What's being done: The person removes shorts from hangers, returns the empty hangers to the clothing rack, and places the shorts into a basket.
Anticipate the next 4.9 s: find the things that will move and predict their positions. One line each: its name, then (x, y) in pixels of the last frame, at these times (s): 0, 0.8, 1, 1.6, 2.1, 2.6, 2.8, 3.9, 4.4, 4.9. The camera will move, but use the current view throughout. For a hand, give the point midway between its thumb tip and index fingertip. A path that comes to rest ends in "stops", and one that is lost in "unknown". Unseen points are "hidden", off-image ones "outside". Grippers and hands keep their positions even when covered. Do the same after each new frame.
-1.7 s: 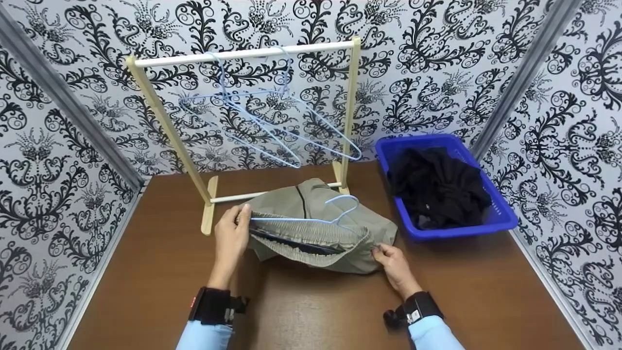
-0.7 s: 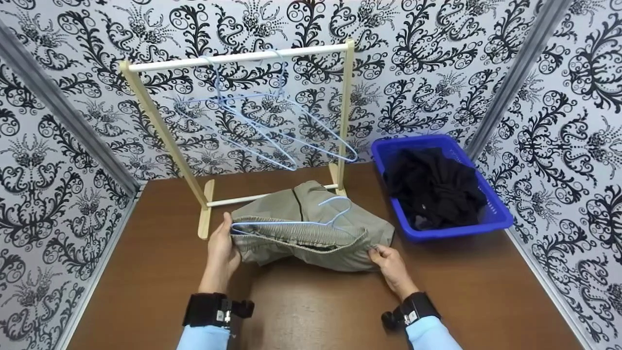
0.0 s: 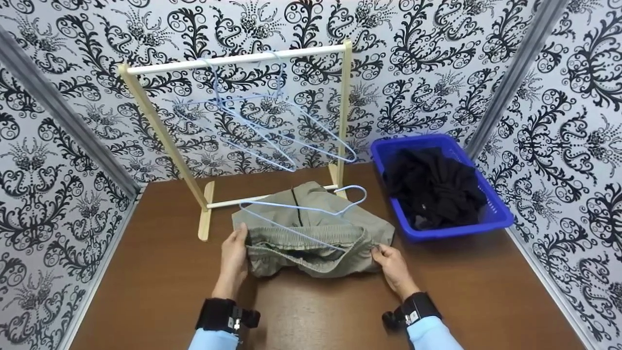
light blue wire hanger: (317, 223) (317, 223) (317, 223) (317, 223) (315, 226) (312, 232) (312, 232) (300, 233) (292, 230) (284, 222)
left hand: (247, 227) (258, 232) (256, 230) (281, 221) (301, 217) (305, 220) (307, 220) (289, 221) (276, 217) (262, 211)

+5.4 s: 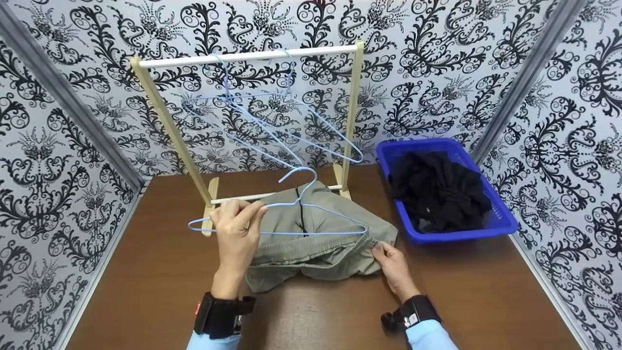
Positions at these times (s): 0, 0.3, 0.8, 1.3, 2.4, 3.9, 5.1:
light blue wire hanger: (290, 219) (293, 219) (311, 221) (319, 224) (332, 205) (331, 153) (290, 115)
left hand: (270, 208) (273, 208) (290, 208) (300, 210) (294, 210) (287, 213) (285, 215)
right hand: (373, 251) (376, 244) (389, 228) (382, 239) (397, 230) (393, 185) (358, 143)

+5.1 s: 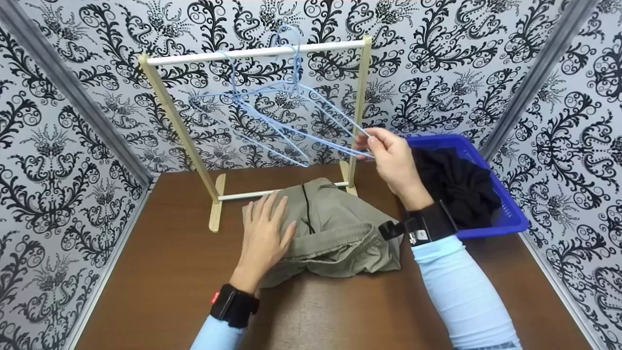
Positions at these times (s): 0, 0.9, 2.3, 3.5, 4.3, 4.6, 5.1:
left hand: (292, 212) (291, 218) (300, 229) (299, 244) (288, 246) stops
right hand: (365, 140) (368, 155) (348, 241) (341, 251) (332, 230) (327, 231) (320, 234)

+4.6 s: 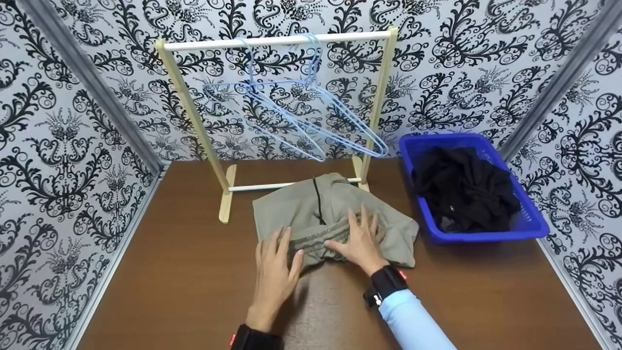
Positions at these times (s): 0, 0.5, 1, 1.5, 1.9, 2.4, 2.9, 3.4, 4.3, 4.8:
khaki shorts: (331, 223) (332, 222) (333, 223) (339, 229) (342, 233) (346, 240) (354, 242) (363, 237) (381, 222) (403, 213)
left hand: (297, 242) (295, 241) (295, 243) (296, 243) (299, 243) (304, 246) (308, 247) (314, 245) (326, 241) unknown
right hand: (339, 228) (330, 230) (333, 228) (344, 234) (346, 239) (353, 240) (365, 236) (379, 234) (406, 223) (431, 216)

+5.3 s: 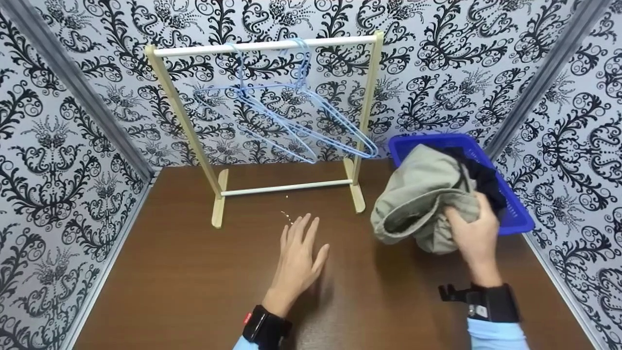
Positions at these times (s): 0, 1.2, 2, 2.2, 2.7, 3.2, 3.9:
khaki shorts: (428, 199) (467, 179) (455, 180) (456, 184) (454, 189) stops
left hand: (324, 234) (335, 220) (333, 225) (332, 225) (327, 227) (318, 228) (306, 228)
right hand: (455, 203) (499, 172) (470, 188) (461, 194) (447, 208) (438, 210) (446, 206)

